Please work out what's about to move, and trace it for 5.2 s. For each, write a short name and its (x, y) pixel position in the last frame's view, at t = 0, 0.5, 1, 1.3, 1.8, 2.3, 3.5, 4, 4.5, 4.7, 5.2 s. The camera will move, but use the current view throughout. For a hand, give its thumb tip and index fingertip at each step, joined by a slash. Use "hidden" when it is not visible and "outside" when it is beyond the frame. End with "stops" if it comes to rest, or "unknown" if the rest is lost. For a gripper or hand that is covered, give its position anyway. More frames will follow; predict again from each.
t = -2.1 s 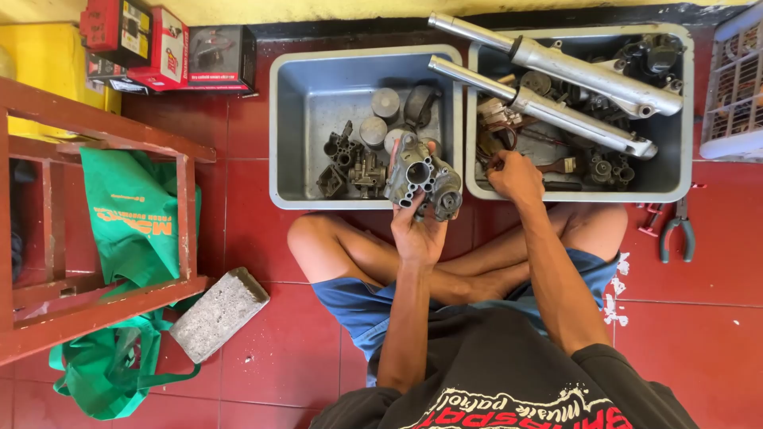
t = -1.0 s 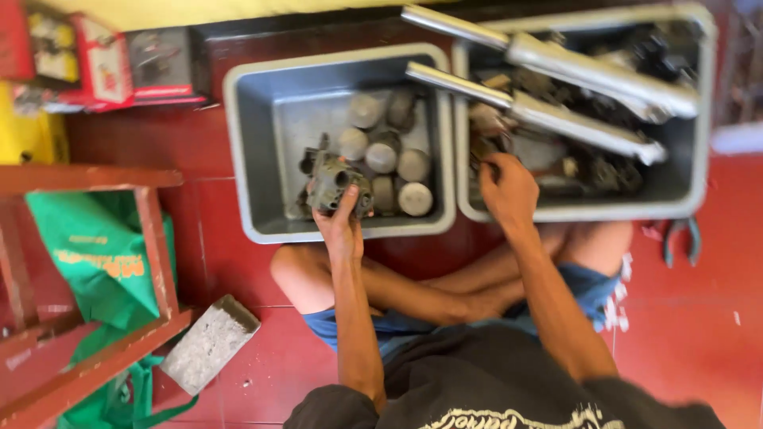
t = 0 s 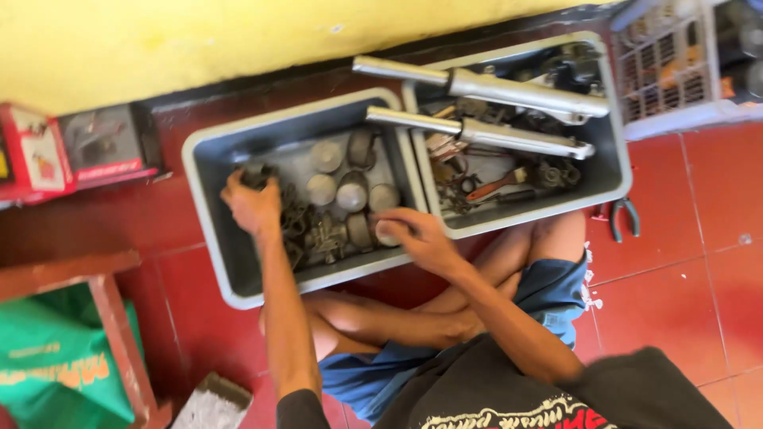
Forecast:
grey metal carburetor body: (254, 181) (290, 176) stops
grey metal carburetor body: (554, 174) (554, 174) (554, 174) (552, 164) (548, 175) (540, 241) (494, 258) (505, 220) (535, 311) (520, 327) (509, 321)
paintbrush with orange handle: (502, 182) (502, 182) (502, 182) (502, 182) (502, 182) (502, 182) (544, 166) (578, 193) (588, 302) (563, 308) (577, 308)
silver motorcycle fork leg: (480, 132) (480, 132) (480, 132) (480, 132) (476, 127) (505, 150) stops
left hand: (272, 182)/(244, 173) (350, 198)/(318, 180) (394, 211)/(397, 204) (393, 210)/(395, 203) (397, 211)/(398, 204) (474, 227)/(486, 196) (445, 231)/(445, 203) (449, 197)/(462, 181) (495, 271)/(493, 241) (500, 278)/(495, 253) (479, 280)/(486, 248)
right hand: (384, 224)/(378, 219) (542, 174)/(561, 174) (522, 175)/(553, 167) (533, 174)/(552, 164) (542, 168)/(549, 155) (508, 275)/(525, 218) (530, 170)/(537, 172) (575, 182)/(580, 187) (556, 303)/(561, 288) (535, 313)/(539, 303) (553, 301)/(562, 296)

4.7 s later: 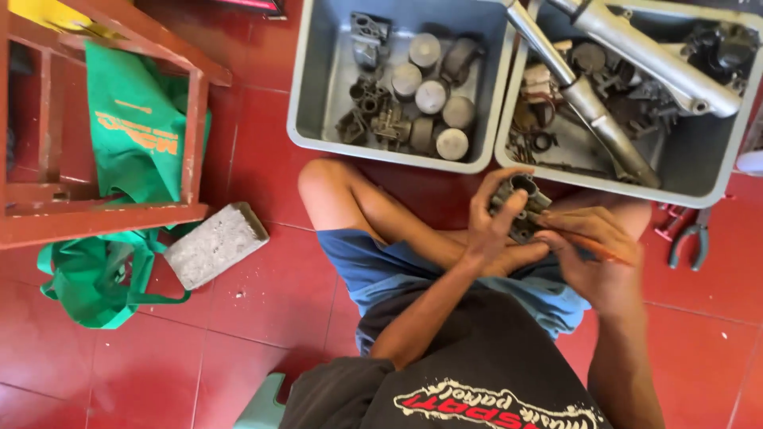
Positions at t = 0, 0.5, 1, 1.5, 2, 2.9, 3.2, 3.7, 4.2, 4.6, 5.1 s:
grey metal carburetor body: (520, 205) (515, 210) (496, 195) (498, 201) (508, 187) (507, 175) (502, 172) (483, 169) (508, 175) (512, 173) (505, 176)
paintbrush with orange handle: (570, 235) (584, 252) (580, 239) (573, 246) (567, 237) (574, 228) (579, 234) (548, 248) (580, 207) (619, 215) (663, 199)
left hand: (521, 198)/(528, 174) (499, 197)/(522, 174) (461, 170)/(506, 159) (463, 172)/(504, 165) (453, 166)/(512, 158) (471, 167)/(488, 159) (481, 170)/(464, 166) (448, 190)/(456, 179) (469, 179)/(479, 166) (470, 177)/(481, 138) (533, 213)/(505, 145)
right hand: (539, 238)/(548, 226) (562, 245)/(574, 240) (567, 249)/(564, 238) (545, 236)/(561, 234) (539, 216)/(553, 220) (544, 202)/(556, 206) (560, 210)/(554, 232) (514, 238)/(522, 233) (598, 225)/(558, 207) (572, 206)/(584, 196) (650, 191)/(680, 188)

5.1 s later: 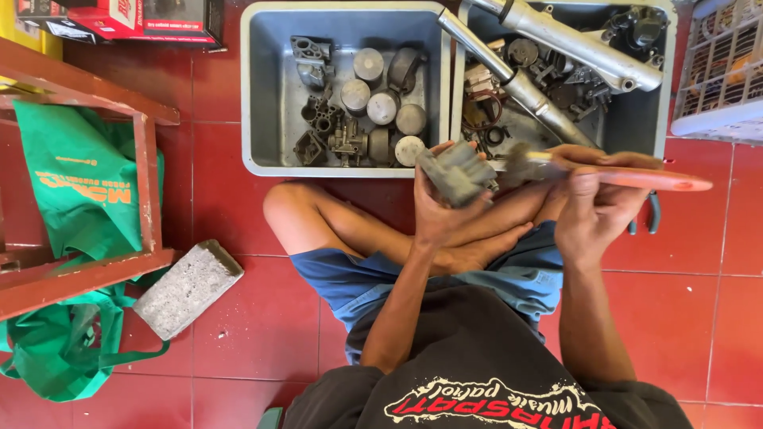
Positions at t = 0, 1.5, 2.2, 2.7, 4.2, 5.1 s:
paintbrush with orange handle: (596, 173) (479, 208) (565, 169) (554, 172) (550, 226) (562, 195)
left hand: (488, 205)/(451, 145) (470, 184)/(442, 137) (500, 209)/(446, 141) (502, 204)/(452, 144) (479, 192)/(453, 156) (485, 200)/(439, 154)
right hand: (584, 168)/(608, 160) (472, 201)/(472, 195) (531, 168)/(547, 172) (510, 165)/(526, 162) (523, 221)/(501, 213) (524, 190)/(516, 182)

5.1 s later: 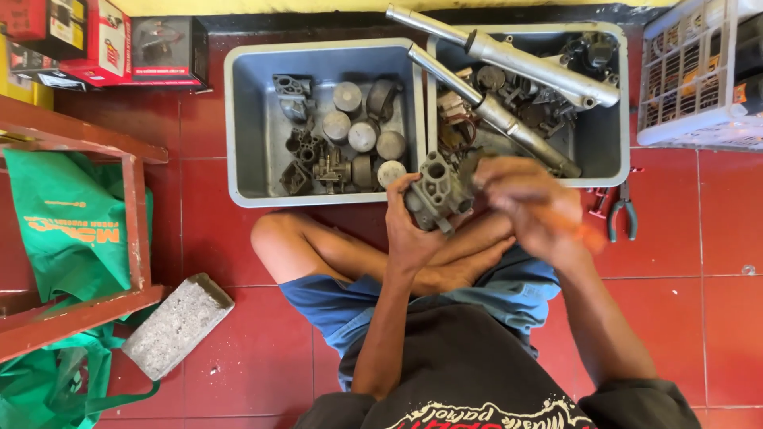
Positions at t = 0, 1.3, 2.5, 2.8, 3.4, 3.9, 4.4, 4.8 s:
grey metal carburetor body: (438, 193) (424, 207) (415, 207) (422, 199) (416, 192) (415, 189) (426, 194) (430, 194)
paintbrush with orange handle: (531, 205) (527, 230) (518, 244) (510, 193) (485, 204) (531, 198) (474, 217) (486, 222)
left hand: (464, 215)/(419, 174) (417, 222)/(431, 165) (367, 201)/(420, 191) (408, 196)/(418, 181) (381, 181)/(402, 171) (395, 180)/(415, 168) (398, 189)/(411, 178) (400, 182)/(417, 176)
right hand: (496, 203)/(488, 196) (494, 225)/(495, 221) (478, 222)/(471, 227) (476, 188)/(484, 188) (455, 198)/(468, 197) (500, 189)/(513, 190) (445, 221)/(451, 210) (457, 217)/(468, 211)

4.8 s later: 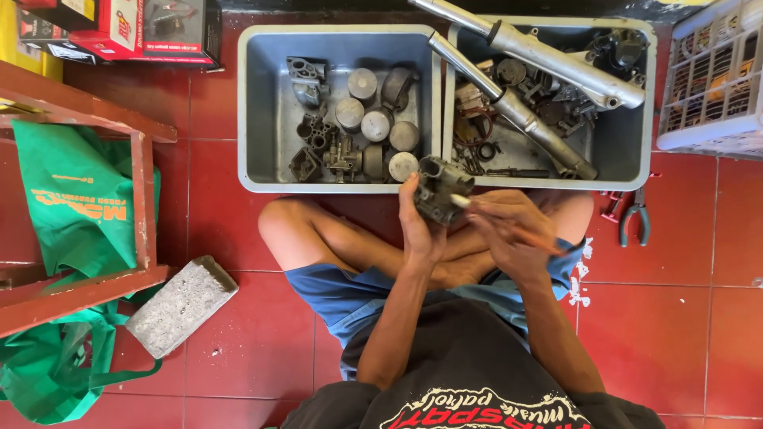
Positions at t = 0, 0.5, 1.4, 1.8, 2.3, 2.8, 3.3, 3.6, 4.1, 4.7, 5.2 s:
grey metal carburetor body: (440, 189) (423, 173) (446, 179) (445, 182) (440, 182) (438, 182) (434, 185) (436, 186) (436, 186) (426, 195) (436, 216)
paintbrush with orange handle: (498, 222) (511, 224) (527, 203) (528, 214) (537, 214) (514, 217) (500, 234) (503, 233) (582, 223) (525, 227) (542, 215)
left hand: (410, 176)/(427, 171) (395, 163)/(420, 152) (422, 179)/(442, 165) (450, 180)/(448, 162) (449, 184)/(437, 163) (452, 194)/(417, 169) (426, 190)/(420, 181) (441, 184)/(435, 173) (434, 200)/(430, 169) (402, 202)/(447, 157) (412, 218)/(458, 171)
right hand: (468, 215)/(480, 210) (487, 216)/(493, 237) (498, 190)/(513, 190) (500, 212)/(514, 204) (506, 198)/(510, 203) (464, 208)/(482, 193) (447, 240)/(472, 189) (445, 236)/(464, 196) (545, 201)/(564, 188) (504, 201)/(487, 202) (512, 191)/(503, 199)

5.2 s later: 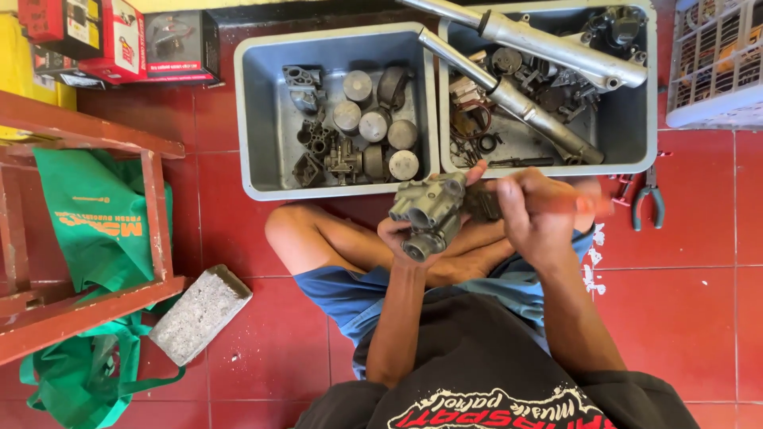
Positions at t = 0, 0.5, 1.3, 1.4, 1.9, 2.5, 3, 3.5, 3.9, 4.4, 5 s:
grey metal carburetor body: (430, 212) (428, 207) (424, 205) (429, 207) (422, 200) (420, 188) (421, 188) (429, 173) (440, 178) (434, 179) (426, 178)
paintbrush with orange handle: (534, 204) (513, 236) (501, 241) (481, 243) (492, 227) (517, 214) (533, 226) (532, 199) (505, 187) (499, 183) (563, 186)
left hand: (407, 216)/(450, 165) (411, 198)/(422, 160) (401, 213)/(436, 156) (409, 215)/(448, 152) (413, 201)/(426, 163) (416, 192)/(417, 146) (420, 200)/(405, 165) (425, 195)/(408, 167) (410, 164)/(411, 154) (432, 177)/(408, 149) (453, 197)/(415, 168)
right hand: (502, 182)/(495, 191) (483, 221)/(483, 212) (486, 216)/(487, 206) (463, 228)/(463, 218) (462, 209)/(462, 202) (509, 187)/(501, 185) (523, 195)/(508, 205) (519, 182)/(510, 198) (514, 171)/(506, 182) (495, 168)/(501, 170) (581, 196)/(586, 223)

